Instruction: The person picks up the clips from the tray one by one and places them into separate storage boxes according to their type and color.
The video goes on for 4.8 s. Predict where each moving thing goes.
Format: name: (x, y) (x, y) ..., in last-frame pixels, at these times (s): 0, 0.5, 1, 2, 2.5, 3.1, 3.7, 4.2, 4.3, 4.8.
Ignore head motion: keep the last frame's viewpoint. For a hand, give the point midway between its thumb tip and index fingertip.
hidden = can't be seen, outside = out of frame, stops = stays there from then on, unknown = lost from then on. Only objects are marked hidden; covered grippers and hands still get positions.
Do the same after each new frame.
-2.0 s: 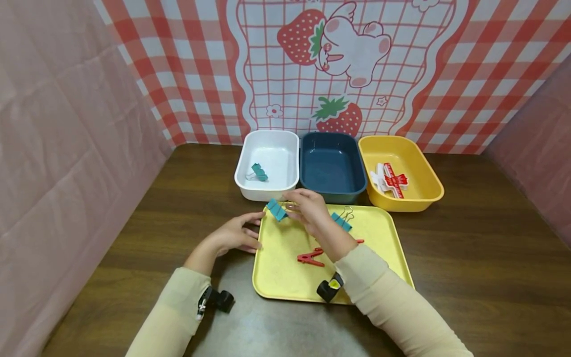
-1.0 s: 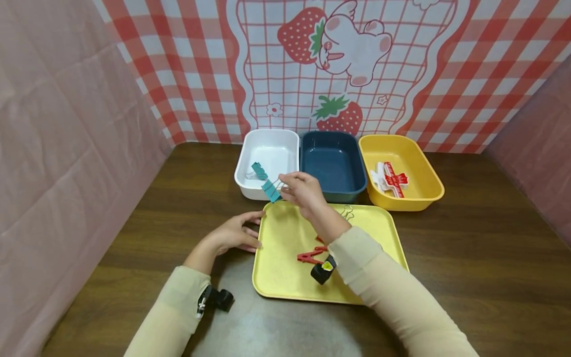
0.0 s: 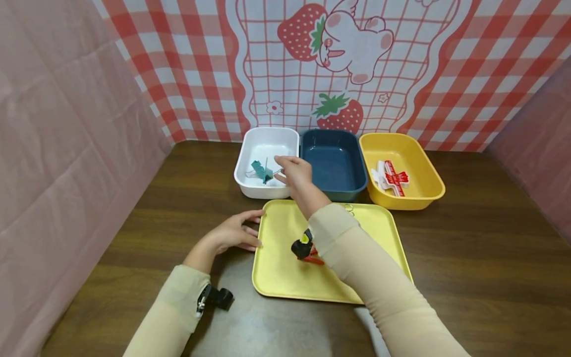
teal binder clip: (267, 176) (257, 182) stops
right hand: (282, 158) (290, 158) (294, 163) (308, 172) (314, 175) (332, 183) (350, 189) (360, 197) (357, 199) (350, 205)

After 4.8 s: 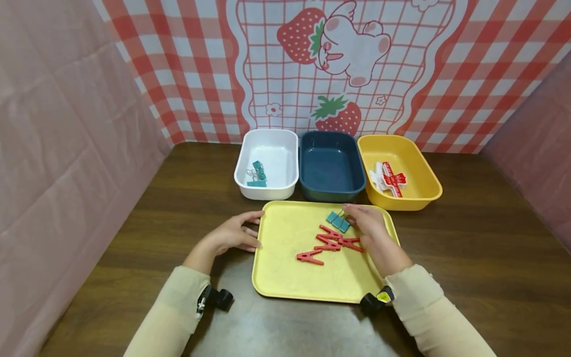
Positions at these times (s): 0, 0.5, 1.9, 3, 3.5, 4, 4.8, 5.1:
teal binder clip: (338, 222) (339, 215) (316, 206) (299, 195) (291, 188) (287, 180) (279, 178) (276, 178)
right hand: (349, 206) (351, 200) (329, 192) (313, 180) (305, 174) (300, 167) (289, 164) (288, 163)

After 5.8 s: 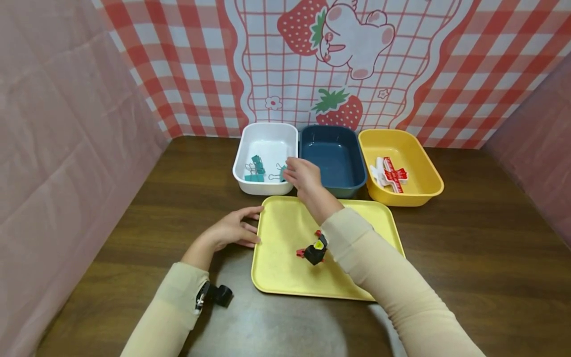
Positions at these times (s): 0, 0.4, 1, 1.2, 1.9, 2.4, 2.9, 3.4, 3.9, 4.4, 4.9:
right hand: (294, 159) (299, 162) (307, 169) (309, 171) (318, 180) (326, 186) (333, 195) (339, 203) (342, 214) (346, 230) (353, 240)

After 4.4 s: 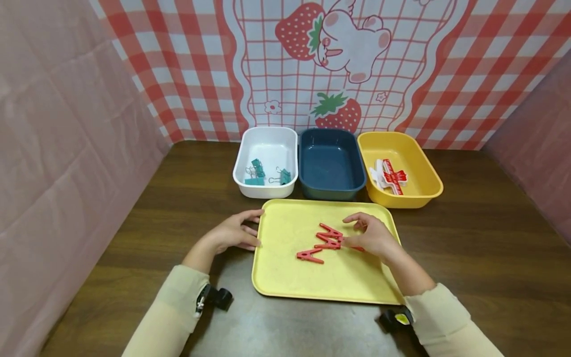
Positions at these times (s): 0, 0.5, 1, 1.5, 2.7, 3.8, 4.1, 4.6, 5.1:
red clothespin: (350, 243) (350, 240) (349, 236) (347, 232) (348, 204) (342, 180) (339, 175) (337, 170) (336, 164)
right hand: (346, 232) (352, 242) (352, 238) (351, 234) (352, 204) (346, 183) (343, 178) (342, 172) (341, 167)

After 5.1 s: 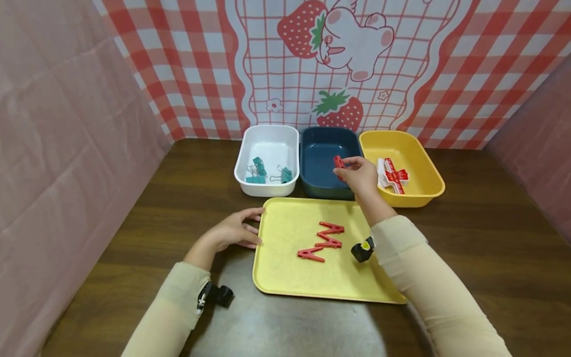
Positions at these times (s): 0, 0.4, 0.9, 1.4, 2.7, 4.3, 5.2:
red clothespin: (338, 163) (338, 158) (334, 179) stops
right hand: (343, 166) (343, 161) (343, 158) (346, 158) (346, 176) (331, 226) (331, 225)

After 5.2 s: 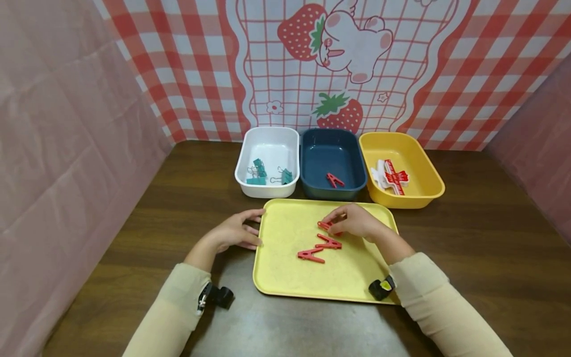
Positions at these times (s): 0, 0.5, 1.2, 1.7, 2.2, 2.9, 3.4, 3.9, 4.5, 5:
red clothespin: (328, 227) (328, 223) (328, 208) (330, 195) (331, 183) (330, 174) (330, 168) (317, 183) stops
right hand: (331, 226) (330, 222) (330, 208) (334, 195) (335, 185) (335, 174) (335, 166) (338, 163) (340, 166) (343, 168)

